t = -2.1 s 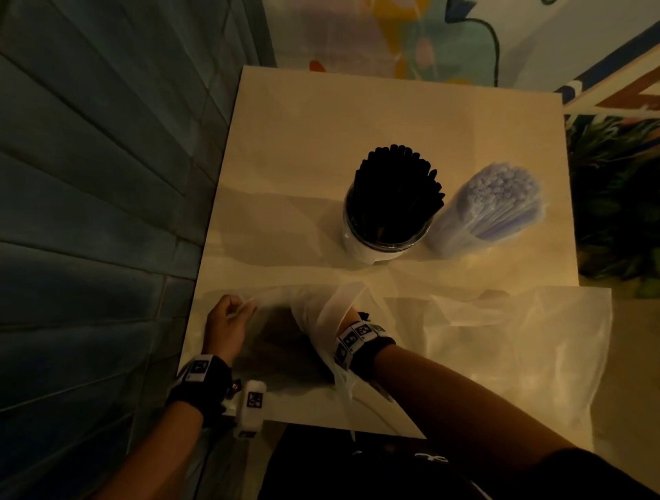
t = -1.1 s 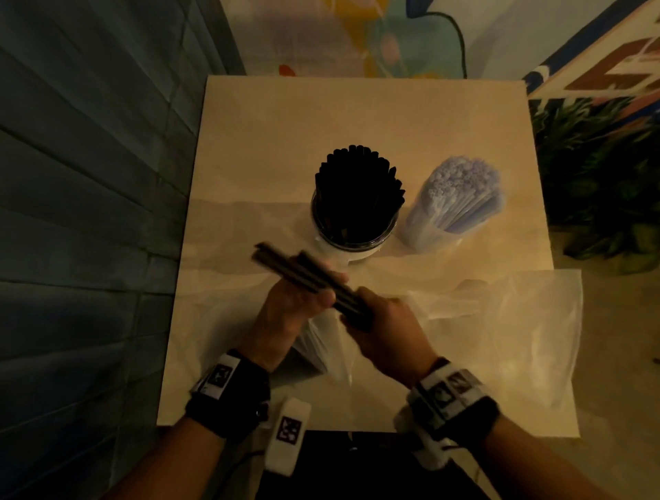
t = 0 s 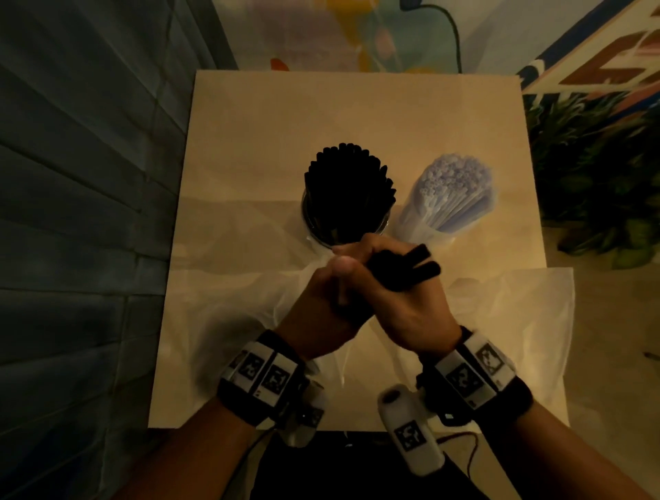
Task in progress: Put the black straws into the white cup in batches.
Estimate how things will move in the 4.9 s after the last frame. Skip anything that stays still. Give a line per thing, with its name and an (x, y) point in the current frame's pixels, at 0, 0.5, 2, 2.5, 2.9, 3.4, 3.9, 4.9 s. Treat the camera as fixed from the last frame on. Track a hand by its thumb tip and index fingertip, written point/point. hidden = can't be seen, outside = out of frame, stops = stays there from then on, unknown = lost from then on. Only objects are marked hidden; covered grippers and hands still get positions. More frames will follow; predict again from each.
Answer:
translucent plastic bag: (253, 330) (253, 330) (253, 330) (253, 330) (253, 330) (256, 333) (266, 337) (259, 332)
bundle of black straws: (390, 273) (430, 171) hidden hidden hidden hidden hidden hidden
left hand: (362, 308)/(364, 277) (334, 253)/(295, 212) (347, 232)/(322, 161) (351, 213)/(329, 155) (333, 240)/(309, 182) (220, 337)/(189, 345) (218, 325)/(216, 323) (212, 319)/(205, 323)
right hand: (339, 257)/(342, 280) (400, 129)/(402, 160) (335, 224)/(378, 158) (336, 215)/(369, 165) (354, 237)/(400, 184) (323, 303)/(314, 301) (275, 379)/(297, 385) (369, 333)/(365, 320)

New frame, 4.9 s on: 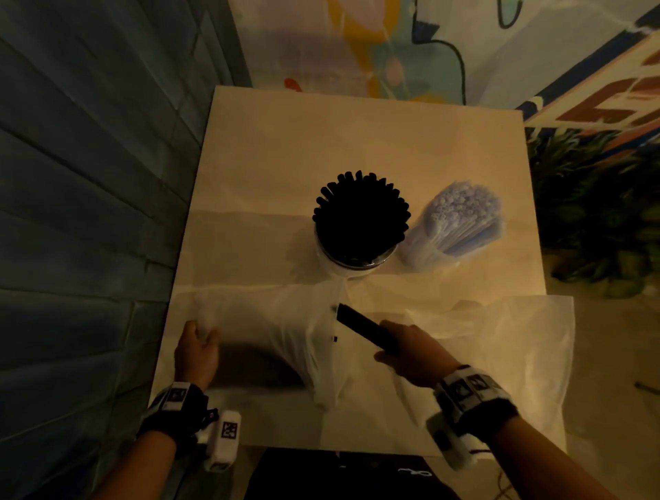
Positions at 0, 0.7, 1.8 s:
translucent plastic bag: (263, 345) (283, 344) (283, 344)
bundle of black straws: (379, 334) (435, 221) hidden
left hand: (215, 330)/(207, 333) (362, 273)/(317, 211) (372, 247)/(343, 189)
right hand: (374, 352)/(370, 338) (393, 226)/(397, 254) (372, 250)/(415, 199)

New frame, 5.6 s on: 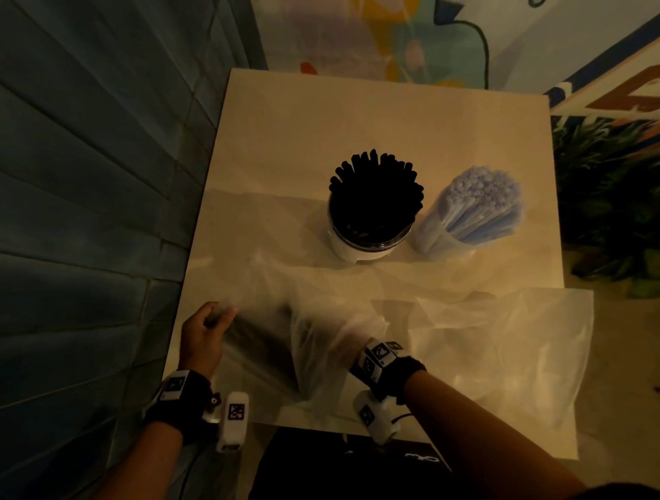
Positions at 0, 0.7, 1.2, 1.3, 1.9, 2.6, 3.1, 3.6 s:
translucent plastic bag: (291, 332) (291, 317) stops
bundle of black straws: hidden (420, 331) (349, 280) (366, 283) (485, 205) (427, 187) hidden hidden
left hand: (233, 309)/(233, 313) (219, 304)/(184, 304) (396, 291)/(380, 290) (409, 286)/(398, 290) (365, 224)/(321, 173) (385, 233)/(344, 190) (390, 241)/(358, 190) (383, 228)/(364, 184)
right hand: (327, 346)/(323, 330) (406, 351)/(408, 343) (338, 306)/(337, 286) (346, 297)/(346, 277) (427, 191)/(449, 206) (381, 178)/(396, 181) (380, 182)/(417, 145) (392, 220)/(432, 176)

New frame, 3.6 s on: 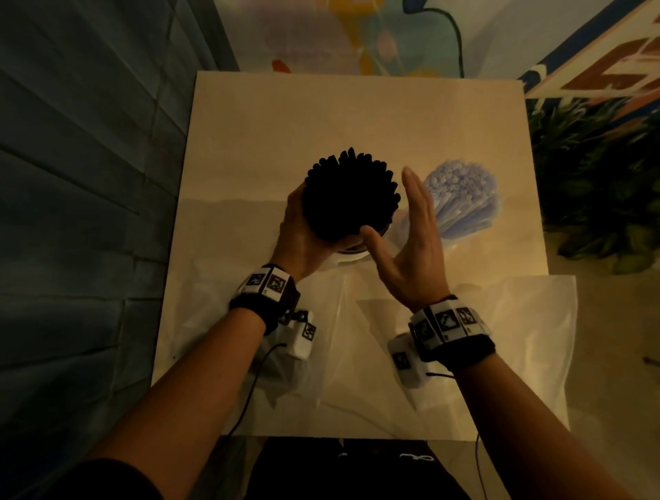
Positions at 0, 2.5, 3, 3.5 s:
translucent plastic bag: (263, 335) (263, 335) (276, 334) (271, 316)

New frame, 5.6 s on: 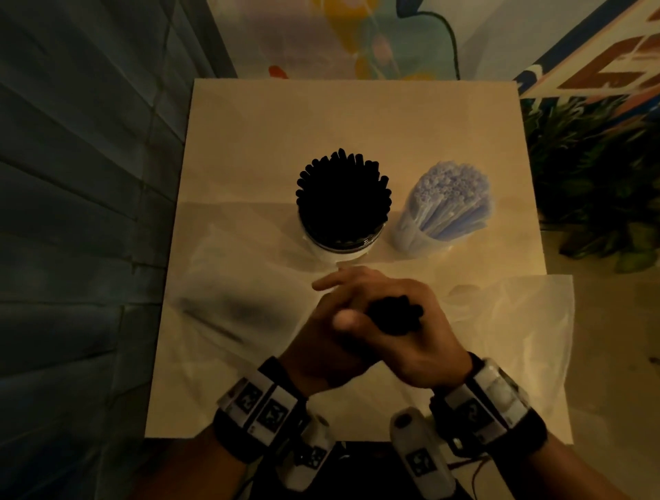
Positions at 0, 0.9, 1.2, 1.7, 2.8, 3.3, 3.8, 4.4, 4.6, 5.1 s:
translucent plastic bag: (253, 304) (253, 304) (253, 304) (253, 304) (253, 304) (234, 290) (254, 302) (252, 285) (257, 293) (254, 292)
bundle of black straws: (390, 315) (385, 188) (355, 201) hidden hidden hidden hidden hidden hidden hidden
bundle of black straws: (232, 314) (232, 314) (232, 314) (232, 314) (232, 314) (232, 314) (248, 306) (309, 335) (362, 358) (313, 298)
left hand: (383, 324)/(380, 288) (363, 239)/(338, 165) (360, 225)/(333, 162) (360, 233)/(321, 165) (199, 355)/(189, 361) (231, 314)/(233, 329) (253, 326)/(260, 333) (222, 306)/(228, 318) (228, 311)/(233, 326) (237, 306)/(223, 289)
right hand: (336, 311)/(339, 322) (343, 178)/(365, 166) (331, 198)/(341, 186) (349, 209)/(355, 163) (328, 341)/(317, 333) (277, 331)/(276, 314) (282, 348)/(290, 316) (325, 366)/(321, 355) (379, 387)/(372, 378) (326, 345)/(324, 339)

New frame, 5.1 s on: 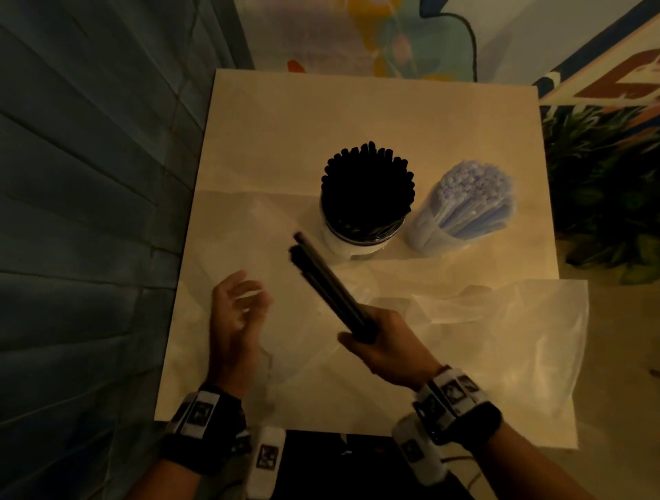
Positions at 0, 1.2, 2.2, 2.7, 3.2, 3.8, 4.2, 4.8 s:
bundle of black straws: (333, 289) (410, 252) (458, 160) (446, 152) (417, 161) hidden hidden hidden
left hand: (259, 292)/(243, 276) (382, 300)/(383, 290) (382, 241)/(336, 180) (380, 233)/(335, 178) (379, 223)/(336, 178) (376, 235)/(336, 171) (364, 231)/(338, 163) (376, 231)/(333, 155)
right hand: (343, 335)/(341, 329) (363, 240)/(372, 262) (429, 125)/(426, 160) (407, 122)/(405, 162) (373, 138)/(408, 119) (363, 225)/(393, 173) (344, 225)/(404, 157) (352, 232)/(418, 160)

